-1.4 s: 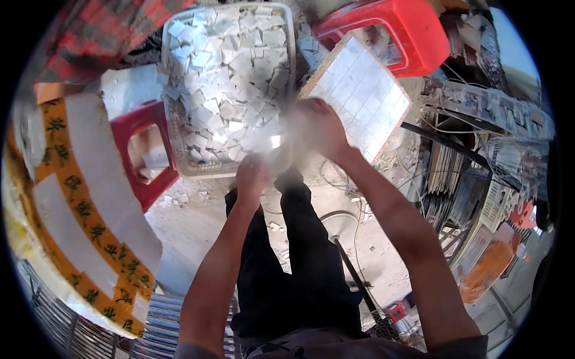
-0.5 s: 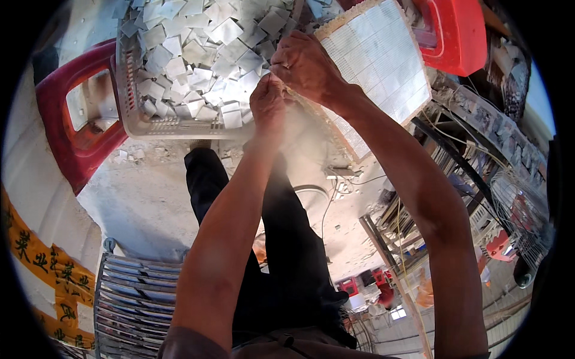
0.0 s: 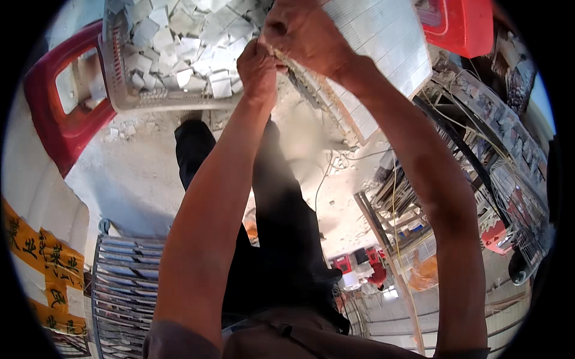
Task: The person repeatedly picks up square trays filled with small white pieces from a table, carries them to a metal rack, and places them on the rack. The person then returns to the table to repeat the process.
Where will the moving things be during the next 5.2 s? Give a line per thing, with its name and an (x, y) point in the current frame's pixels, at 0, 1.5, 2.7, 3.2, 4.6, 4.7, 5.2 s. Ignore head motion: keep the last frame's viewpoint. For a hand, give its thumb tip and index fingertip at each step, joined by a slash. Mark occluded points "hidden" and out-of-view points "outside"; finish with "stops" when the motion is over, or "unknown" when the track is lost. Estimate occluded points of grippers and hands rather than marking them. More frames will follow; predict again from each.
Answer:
square tile tray with brown rim: (364, 49) (374, 83) (288, 308) (248, 315) (168, 345) (162, 346) (129, 346)
left hand: (269, 35)/(275, 38) (263, 78)/(261, 84) (173, 255)/(172, 224) (191, 268)/(174, 256) (197, 323)/(188, 308) (192, 324)/(184, 312) (151, 325)/(144, 321)
right hand: (301, 29)/(312, 26) (380, 136)/(365, 137) (261, 258)/(253, 253) (219, 276)/(210, 271) (116, 298)/(111, 295) (107, 298)/(105, 292) (73, 295)/(74, 285)

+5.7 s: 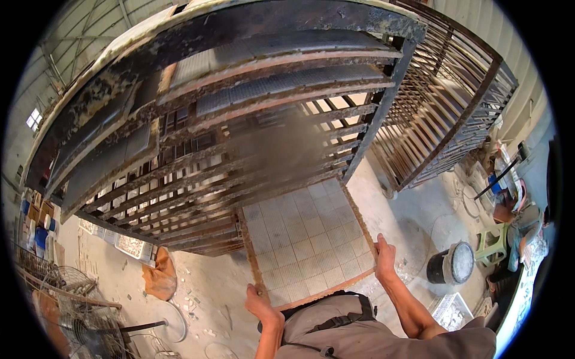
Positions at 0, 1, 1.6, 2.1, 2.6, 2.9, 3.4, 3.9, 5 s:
square tile tray with brown rim: (307, 241) (297, 199) (297, 190) (296, 190) (289, 195) stops
left hand: (250, 288)/(262, 288) (239, 221)/(242, 219) (239, 217)/(242, 215) (234, 232)/(246, 229) (240, 279)/(249, 278) (247, 281)/(255, 280) (249, 285)/(257, 283) (250, 287)/(258, 287) (254, 293)/(262, 291)
right hand: (380, 236)/(371, 248) (357, 187)/(349, 192) (351, 186)/(342, 195) (346, 193)/(344, 189) (320, 195)/(314, 183) (319, 192)/(314, 181) (319, 187)/(314, 182) (321, 187)/(316, 181) (323, 162)/(317, 157)

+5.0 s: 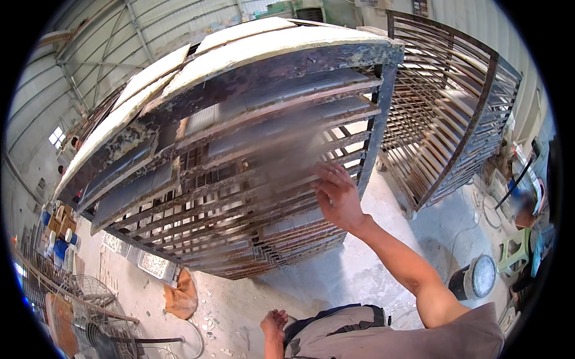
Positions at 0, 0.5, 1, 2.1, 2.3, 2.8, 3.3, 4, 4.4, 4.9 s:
left hand: (270, 313)/(277, 312) (272, 316)/(279, 315) (277, 319)/(283, 316) outside outside outside outside outside outside outside
right hand: (325, 189)/(320, 185) (327, 171)/(321, 166) (329, 161)/(324, 156) (230, 318)/(231, 316) (205, 338)/(206, 337) outside outside outside outside outside

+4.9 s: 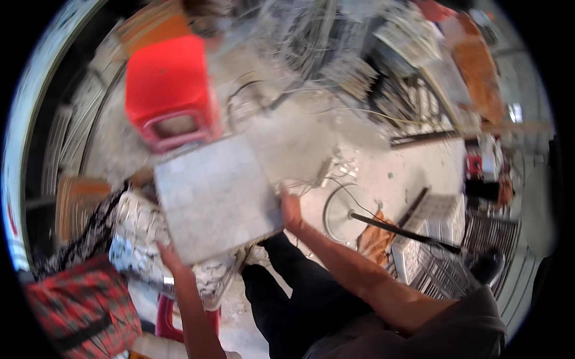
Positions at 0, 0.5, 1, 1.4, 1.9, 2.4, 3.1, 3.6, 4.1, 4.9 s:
square tile tray with thin grey rim: (218, 197) (290, 287) (332, 311) (358, 326) outside outside outside outside stops
left hand: (159, 243)/(179, 236) (184, 296)/(205, 288) (260, 306)/(255, 298) (336, 305)/(318, 299) (376, 327)/(360, 325) (377, 358)/(367, 355) (380, 351)/(371, 350) (392, 347)/(383, 349) (391, 349)/(383, 351) (385, 355)/(380, 358)
right hand: (278, 193)/(279, 192) (334, 280)/(319, 290) (353, 314)/(335, 315) (356, 340)/(339, 338) outside outside outside outside outside outside

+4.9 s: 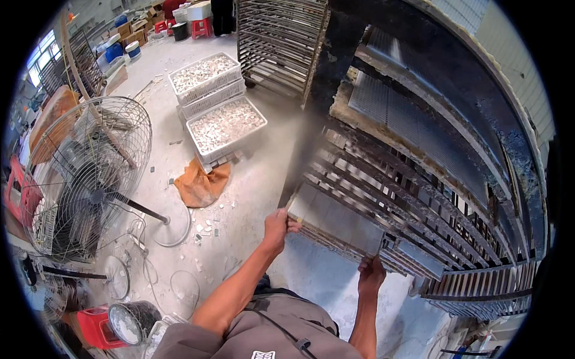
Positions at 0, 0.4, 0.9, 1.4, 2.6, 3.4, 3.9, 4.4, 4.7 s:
square tile tray with thin grey rim: (337, 220) (340, 214) (343, 213) (346, 210) (364, 224) stops
left hand: (285, 209)/(293, 215) (291, 192)/(299, 198) (289, 189)/(297, 194) (288, 191)/(291, 195) (314, 207)/(327, 194) (321, 208)/(332, 194) (319, 208)/(336, 186) (322, 214)/(340, 188) (326, 206)/(339, 195)
right hand: (378, 258)/(372, 256) (380, 249)/(373, 247) (377, 247)/(369, 243) (374, 245)/(365, 242) (342, 301)/(335, 300) (320, 320)/(317, 319) (315, 326)/(312, 326) stops

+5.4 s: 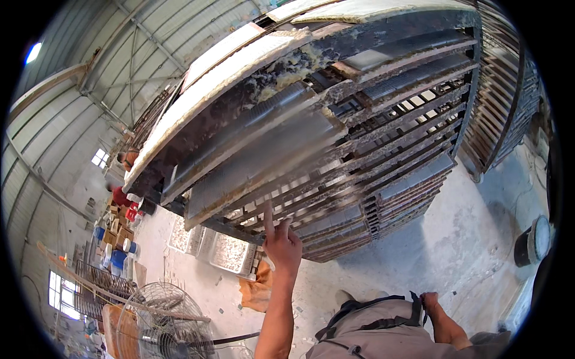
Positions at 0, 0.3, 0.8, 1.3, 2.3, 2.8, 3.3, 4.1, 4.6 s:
left hand: (285, 232)/(292, 222) (283, 232)/(289, 220) (270, 219)/(276, 210) (263, 217)/(271, 210) (268, 208)/(278, 207) (267, 208)/(278, 208) (263, 208)/(275, 207) (264, 211)/(275, 211) (258, 228)/(261, 216)
right hand: (421, 295)/(419, 298) (420, 297)/(418, 299) (421, 301)/(420, 303) (425, 309)/(422, 312) (411, 315)/(409, 316) (402, 331)/(400, 331) (399, 336)/(395, 338) (400, 338)/(399, 340) (460, 268)/(457, 268)

